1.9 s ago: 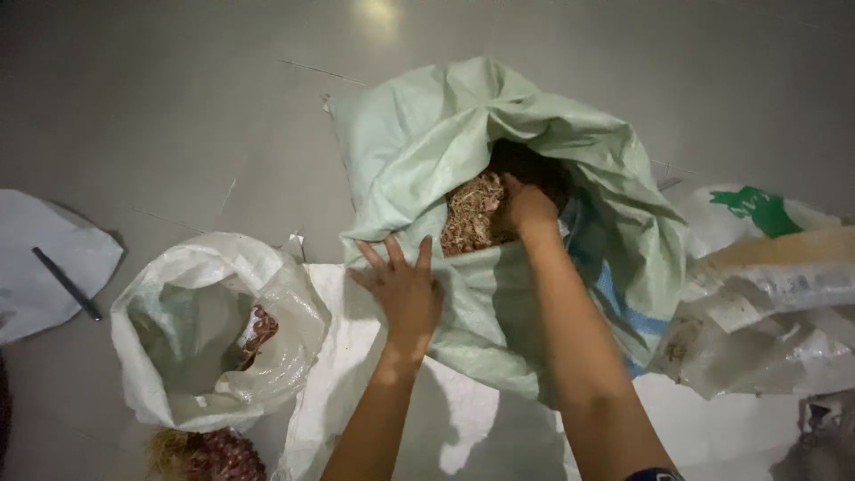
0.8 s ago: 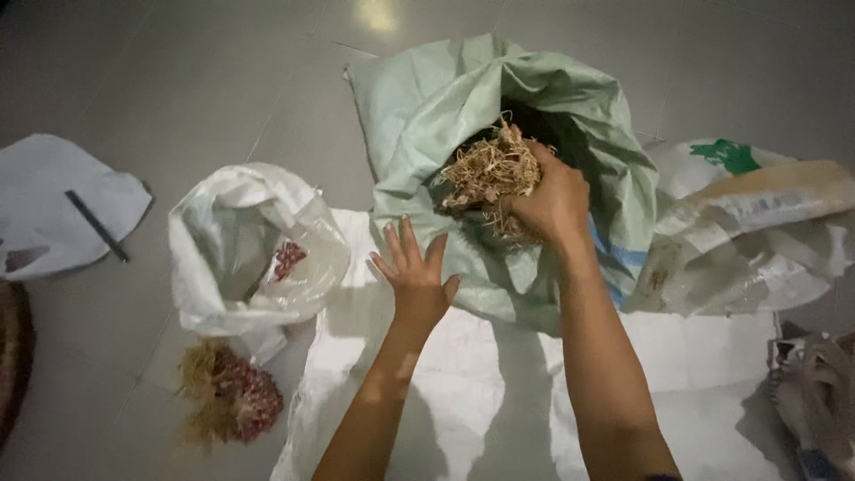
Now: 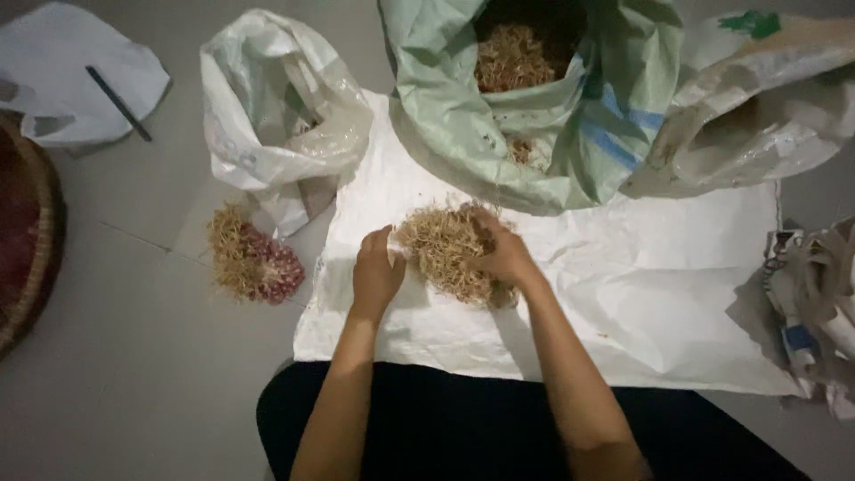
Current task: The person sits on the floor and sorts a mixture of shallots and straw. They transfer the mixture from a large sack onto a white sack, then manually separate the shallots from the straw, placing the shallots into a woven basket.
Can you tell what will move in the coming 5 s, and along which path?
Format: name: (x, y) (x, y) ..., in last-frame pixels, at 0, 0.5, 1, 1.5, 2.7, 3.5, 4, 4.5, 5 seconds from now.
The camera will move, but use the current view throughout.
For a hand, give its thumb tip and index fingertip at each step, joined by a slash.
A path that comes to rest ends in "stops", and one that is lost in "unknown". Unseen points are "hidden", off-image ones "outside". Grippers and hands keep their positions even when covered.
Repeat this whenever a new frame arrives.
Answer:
clump of yellowish straw and shallots: (452, 250) (449, 248) (443, 254) (437, 257) (463, 263) stops
clump of brown straw and shallots: (512, 56) (512, 56) (512, 56) (512, 56) (488, 68) (489, 81) (510, 47) (531, 27) (555, 62)
left hand: (401, 254)/(390, 225) (472, 293)/(452, 249) (447, 285)/(443, 261) (448, 288)/(430, 251) (472, 105)/(428, 65) (444, 131)/(424, 72) (447, 130)/(431, 71) (459, 141)/(430, 86) (450, 204)/(408, 153)
right hand: (463, 264)/(475, 207) (473, 298)/(471, 250) (478, 274)/(480, 254) (456, 236)/(451, 227) (484, 113)/(507, 38) (502, 99)/(508, 58) (515, 51)/(541, 23) (532, 46)/(547, 4) (574, 73)/(587, 20)

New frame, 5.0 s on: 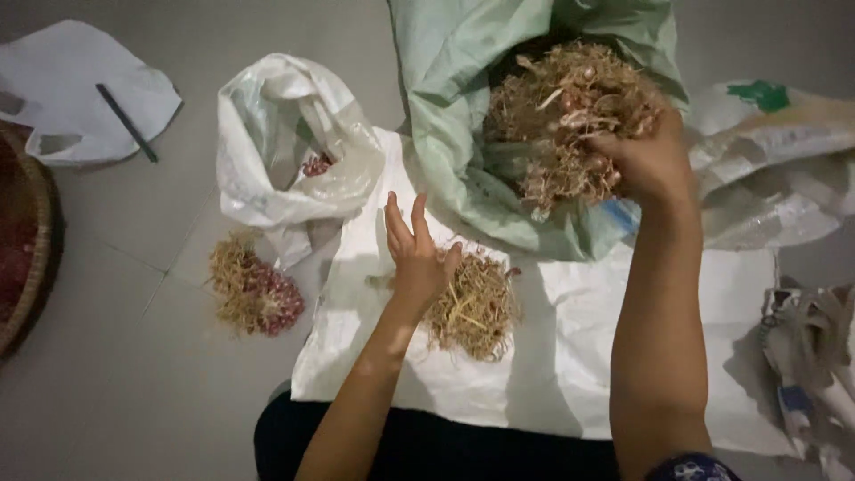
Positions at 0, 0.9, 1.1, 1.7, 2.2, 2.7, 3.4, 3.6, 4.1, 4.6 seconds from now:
clump of yellowish straw and shallots: (470, 305) (446, 290) (444, 287) (436, 284) (434, 289) (432, 289) (404, 314) stops
clump of brown straw and shallots: (574, 123) (520, 298) (513, 297) (523, 297) (523, 292) (520, 296) (499, 285) stops
left hand: (459, 247)/(421, 195) (452, 338)/(447, 304) (466, 331)/(452, 300) (431, 302)/(424, 278) (426, 306)/(414, 280) (421, 305)/(409, 279) (359, 308)/(341, 280) (281, 338)/(256, 306) (97, 446)/(67, 424) (39, 468)/(19, 452)
right hand: (591, 133)/(605, 85) (537, 322)/(534, 274) (512, 316)/(509, 276) (491, 302)/(488, 289) (471, 331)/(483, 319) (499, 312)/(492, 305) (375, 310)/(367, 278) (282, 330)/(268, 302) (94, 461)/(77, 434) (81, 472)/(68, 451)

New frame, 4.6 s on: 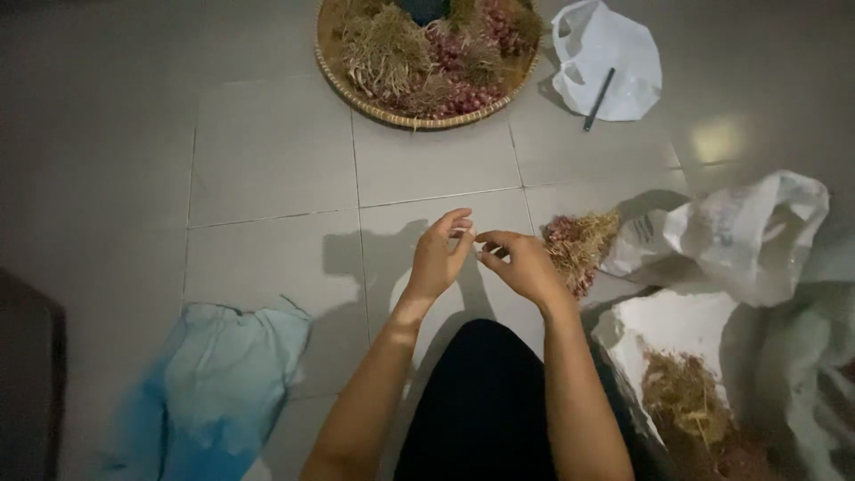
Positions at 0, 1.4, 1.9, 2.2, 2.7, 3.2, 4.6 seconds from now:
round woven basket of shallots: (427, 37) (427, 37) (413, 92) (415, 115) (447, 157) stops
thin bamboo strips: hidden hidden hidden hidden (338, 119) (338, 119) (467, 104)
left hand: (473, 231)/(468, 210) (408, 205)/(403, 181) (422, 201)/(417, 184) (452, 239)/(443, 211) (496, 260)/(500, 248) (342, 152)/(340, 142) (464, 118)/(480, 134)
right hand: (480, 256)/(479, 237) (437, 209)/(438, 175) (454, 187)/(454, 172) (487, 215)/(483, 200) (524, 220)/(525, 209) (389, 180)/(385, 171) (430, 220)/(457, 164)

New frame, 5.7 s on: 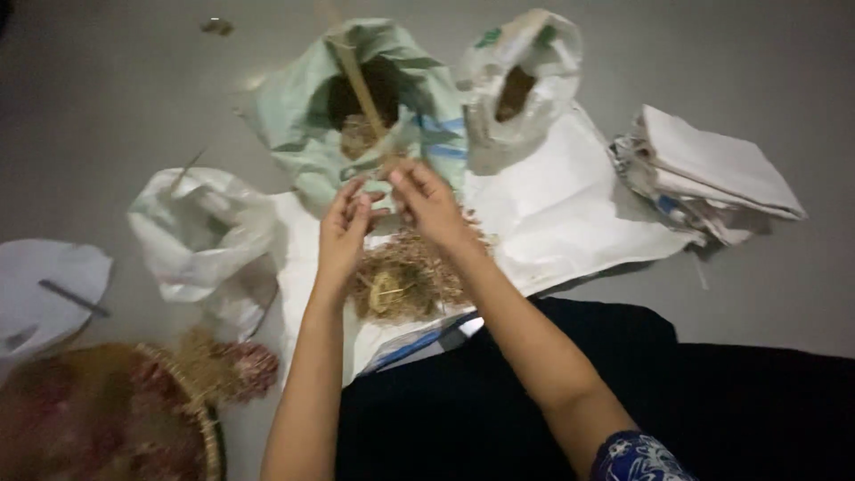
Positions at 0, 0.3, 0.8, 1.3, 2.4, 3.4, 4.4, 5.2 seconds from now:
clump of yellowish straw and shallots: (390, 287) (390, 287) (390, 287) (390, 287) (390, 287) (390, 287) (390, 287) (372, 249)
clump of brown straw and shallots: (444, 261) (444, 261) (444, 261) (444, 261) (444, 261) (444, 261) (444, 261) (440, 234)
thin bamboo strips: (381, 134) (584, 171) (585, 185) (586, 195) stops
small white rice sack with green print: (207, 243) (207, 243) (207, 243) (207, 243) (225, 200) (268, 238) (278, 226) (304, 218)
left hand: (366, 198)/(366, 176) (480, 214)/(479, 204) (465, 289)/(464, 290) (478, 302)/(477, 301) (270, 226)/(257, 218) (293, 257)/(284, 253) (328, 261)/(325, 272) (421, 285)/(419, 285)
right hand: (396, 175)/(389, 174) (615, 100)/(607, 98) (520, 267)/(501, 238) (523, 284)/(516, 280) (292, 218)/(267, 185) (349, 267)/(338, 262) (337, 231)/(322, 199) (456, 256)/(439, 233)

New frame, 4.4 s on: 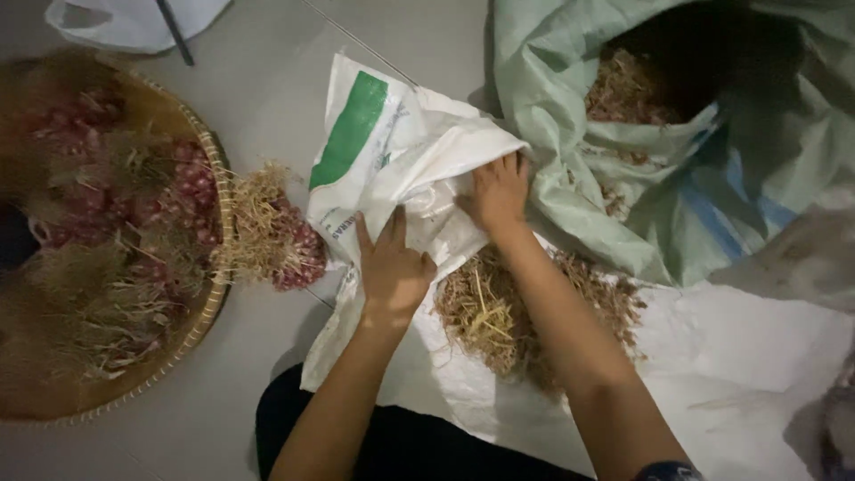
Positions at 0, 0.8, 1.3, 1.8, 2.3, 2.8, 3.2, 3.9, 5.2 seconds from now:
clump of yellowish straw and shallots: (484, 310) (470, 285) (477, 293) (485, 301) stops
clump of brown straw and shallots: (588, 310) (566, 314) (580, 328) (593, 334) stops
small white rice sack with green print: (401, 167) (451, 251) (451, 251) (451, 251) (451, 251) (451, 251) (451, 251) (390, 209) outside
left hand: (423, 257)/(410, 262) (498, 359)/(495, 351) (501, 355)/(507, 338) (528, 351)/(532, 333) (570, 377)/(572, 358) (564, 377)/(564, 369) (496, 338)/(498, 331) (295, 224)/(260, 204) outside
right hand: (458, 202)/(473, 151) (567, 370)/(572, 331) (538, 347)/(534, 333) (571, 360)/(575, 349) (573, 360)/(575, 353) (586, 353)/(586, 347) (542, 290)/(553, 267) (436, 241)/(431, 220) (683, 381)/(638, 357)

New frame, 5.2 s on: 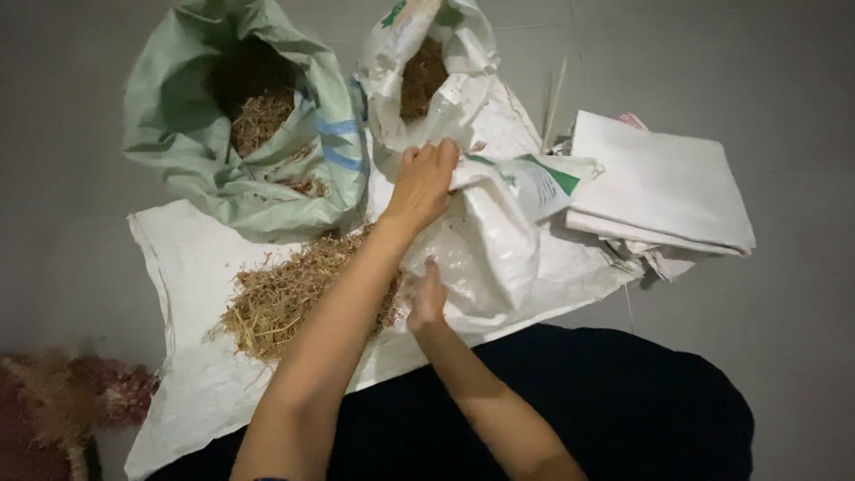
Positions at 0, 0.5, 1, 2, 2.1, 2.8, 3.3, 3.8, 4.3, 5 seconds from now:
clump of yellowish straw and shallots: (267, 314) (267, 314) (267, 314) (267, 314) (267, 314) (267, 314) (267, 314) (276, 317) (302, 303) (315, 302)
small white rice sack with green print: (488, 234) (486, 219) (475, 183) (479, 197) stops
single shallot with dry stem: hidden hidden hidden (359, 281) (361, 287) (370, 300) (365, 305) (205, 324) (235, 338) (217, 334)
left hand: (443, 183)/(452, 153) (430, 236)/(426, 232) (408, 228)/(412, 220) (357, 297)/(370, 300) (358, 300)/(371, 304) (361, 307)/(367, 302) (367, 310)/(366, 306) (208, 329)/(215, 327) (242, 353)/(244, 348) (269, 327)/(248, 310)
right hand: (430, 258)/(405, 267) (482, 243)/(474, 219) (486, 208)/(490, 185) (367, 279)/(357, 265) (366, 287)/(358, 276) (379, 291)/(373, 286) (370, 297)/(365, 294) (277, 360)/(250, 345) (319, 337)/(291, 309) (341, 311)/(325, 287)

